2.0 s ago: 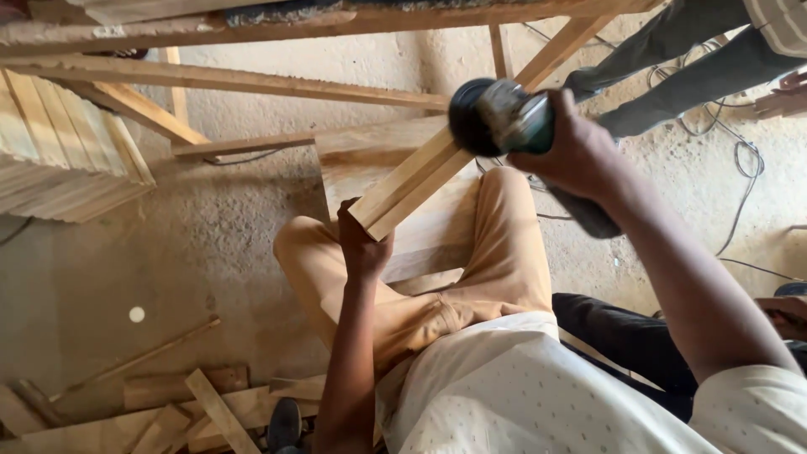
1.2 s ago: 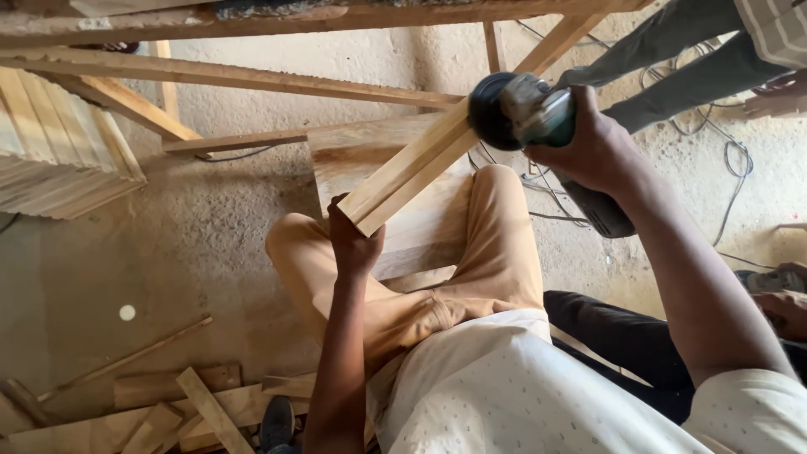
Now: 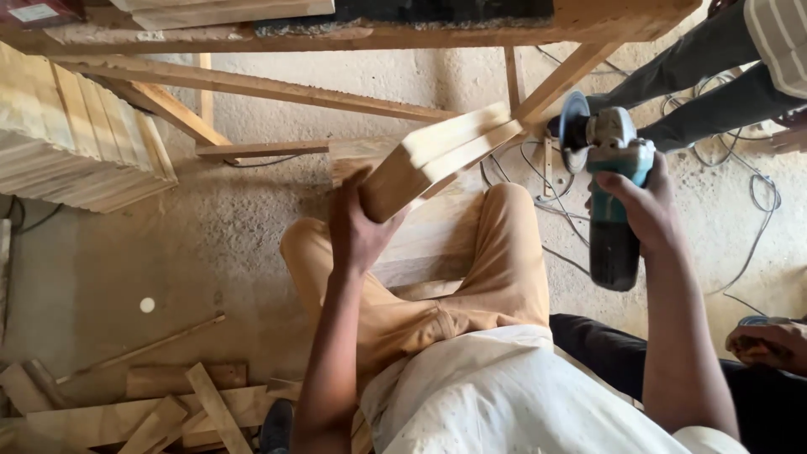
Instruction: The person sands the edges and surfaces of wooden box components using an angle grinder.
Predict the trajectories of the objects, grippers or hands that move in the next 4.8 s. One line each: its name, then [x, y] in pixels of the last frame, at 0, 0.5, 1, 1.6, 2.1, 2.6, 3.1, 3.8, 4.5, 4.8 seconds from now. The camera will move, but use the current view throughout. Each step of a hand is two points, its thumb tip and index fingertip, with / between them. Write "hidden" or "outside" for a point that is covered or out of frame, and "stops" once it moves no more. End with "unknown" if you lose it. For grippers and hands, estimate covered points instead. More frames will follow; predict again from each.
teal angle grinder: [613, 177] [595, 195] [446, 202] [479, 173] [453, 184] [505, 150] [520, 188] [406, 206] [461, 177] [427, 194]
square wooden box frame: [435, 161] [422, 161] [420, 170] [407, 170] [409, 171] [403, 176] [410, 171] [419, 168] [410, 176] [413, 174]
left hand: [408, 205]/[366, 168] [430, 199]/[400, 135] [372, 212]/[349, 193] [367, 214]/[338, 194] stops
right hand: [600, 178]/[623, 151] [578, 208]/[602, 161] [446, 237]/[454, 171] [472, 205]/[490, 148] [453, 212]/[474, 166] [497, 179]/[524, 129] [507, 219]/[531, 162] [413, 238]/[421, 177] [456, 212]/[471, 154] [428, 225]/[434, 166]

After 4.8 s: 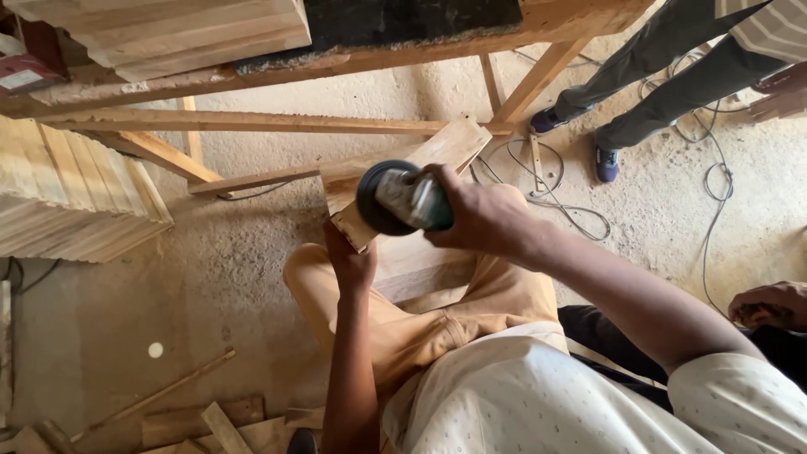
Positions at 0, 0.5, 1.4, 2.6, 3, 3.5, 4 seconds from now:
teal angle grinder: [426, 202] [569, 134] [586, 196] [546, 188] [484, 177] [402, 209] [490, 150]
square wooden box frame: [411, 183] [417, 177] [391, 183] [399, 187] [399, 181] [425, 167] [400, 186]
left hand: [366, 229]/[345, 215] [382, 235]/[352, 212] [412, 204]/[384, 149] [361, 232]/[344, 218] [361, 227]/[349, 216] [369, 224]/[349, 207] [365, 231]/[343, 214]
right hand: [431, 232]/[429, 174] [547, 155]/[586, 103] [579, 196]/[576, 167] [531, 192]/[543, 157] [478, 214]/[485, 142] [418, 245]/[407, 181] [509, 176]/[496, 130]

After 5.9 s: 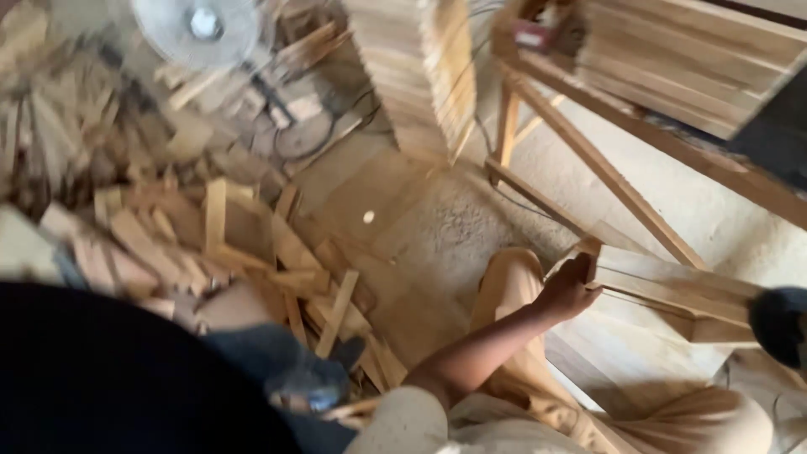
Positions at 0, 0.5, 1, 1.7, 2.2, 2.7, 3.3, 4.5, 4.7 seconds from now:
teal angle grinder: hidden hidden hidden outside outside outside [716, 315] [744, 321] outside
square wooden box frame: [668, 293] [644, 270] [711, 293] [715, 295] [734, 282] [717, 297] [713, 307] [714, 298] [703, 300]
left hand: [602, 296]/[596, 270] [612, 285]/[609, 259] [640, 288]/[637, 262] [642, 290]/[645, 262] [744, 292]/[723, 262] [700, 318]/[722, 269] [628, 279]/[625, 258] [631, 277]/[632, 258] [628, 278]/[634, 259]

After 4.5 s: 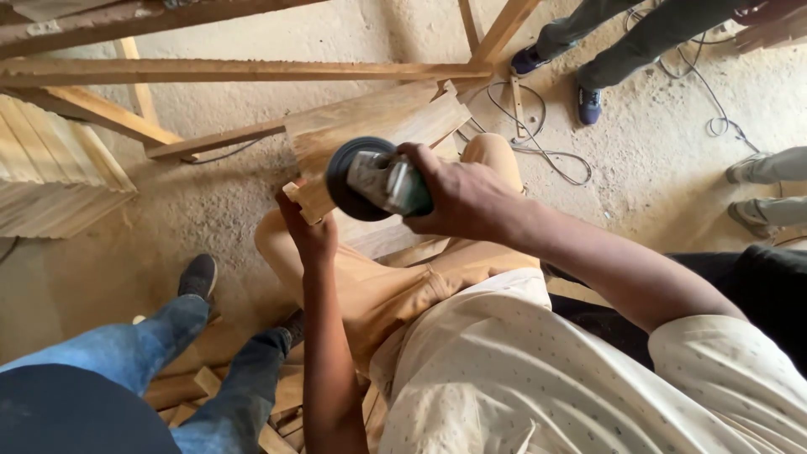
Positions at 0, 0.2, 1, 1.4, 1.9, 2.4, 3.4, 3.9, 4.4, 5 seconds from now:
teal angle grinder: [397, 185] [475, 145] [387, 165] [371, 180] [412, 147] [378, 168] [376, 187] [421, 164] [436, 187] [379, 173]
square wooden box frame: [378, 151] [375, 160] [366, 139] [370, 140] [373, 138] [378, 134] [387, 127] [383, 116] [367, 111] [391, 118]
left hand: [321, 199]/[303, 185] [322, 199]/[305, 183] [336, 176]/[309, 157] [342, 179]/[316, 161] [338, 178]/[316, 162] [334, 179]/[317, 161] [331, 173]/[313, 159] [350, 182]/[328, 159] [409, 126]/[363, 72] [382, 156]/[338, 106]
right hand: [418, 219]/[414, 148] [472, 186]/[487, 115] [395, 190]/[401, 141] [375, 193]/[383, 149] [410, 163]/[420, 130] [378, 180]/[391, 137] [384, 206]/[395, 165] [417, 185]/[436, 149] [430, 212]/[442, 164] [379, 190]/[386, 149]

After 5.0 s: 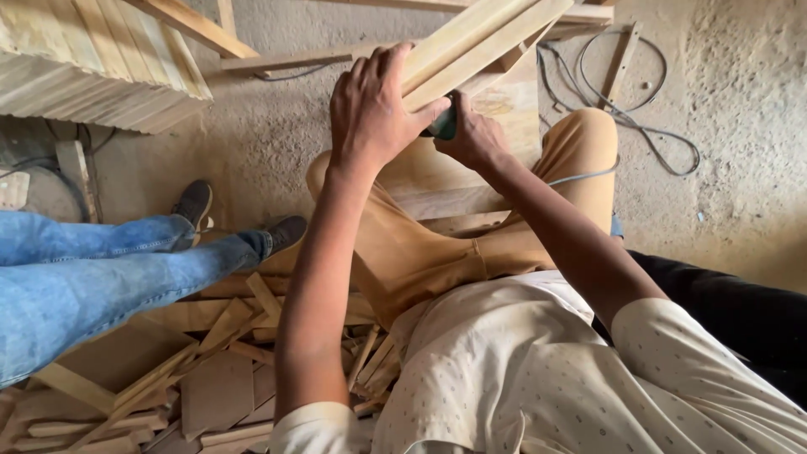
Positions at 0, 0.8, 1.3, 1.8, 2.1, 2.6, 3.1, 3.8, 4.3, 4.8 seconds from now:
teal angle grinder: [443, 122] [444, 141] [471, 107] [489, 86] [497, 93] [461, 132] [456, 131] [511, 153] [457, 121] [423, 134]
square wooden box frame: [460, 63] [464, 75] [490, 54] [495, 53] [492, 53] [485, 52] [468, 60] [422, 52] [461, 57] [466, 59]
left hand: [443, 108]/[401, 42] [450, 106]/[413, 44] [463, 104]/[426, 42] [462, 107]/[428, 45] [461, 107]/[425, 43] [458, 107]/[421, 42] [421, 138]/[351, 81] [445, 64]/[391, 24] [480, 90]/[452, 9] [471, 90]/[435, 22]
right hand: [438, 141]/[455, 95] [450, 160]/[463, 116] [470, 130]/[493, 96] [482, 110]/[513, 60] [488, 120]/[523, 76] [463, 157]/[481, 118] [461, 155]/[480, 118] [502, 178]/[531, 124] [457, 147]/[477, 106] [427, 148]/[440, 106]

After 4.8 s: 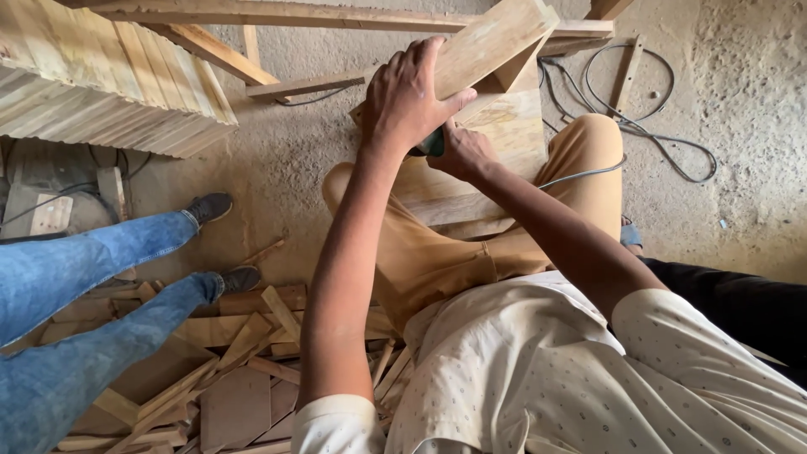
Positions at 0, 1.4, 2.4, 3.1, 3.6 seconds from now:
teal angle grinder: [431, 143] [481, 111] [547, 162] [583, 178] [468, 137]
square wooden box frame: [467, 69] [479, 68] [432, 83] [458, 138] [477, 151]
left hand: [473, 97]/[437, 37] [481, 103]/[448, 42] [440, 97]/[397, 65] [442, 197]/[449, 195] [414, 200]/[391, 190]
right hand: [435, 156]/[446, 116] [476, 136]/[500, 98] [528, 185]/[561, 147] [567, 188]/[594, 147] [461, 160]/[488, 117]

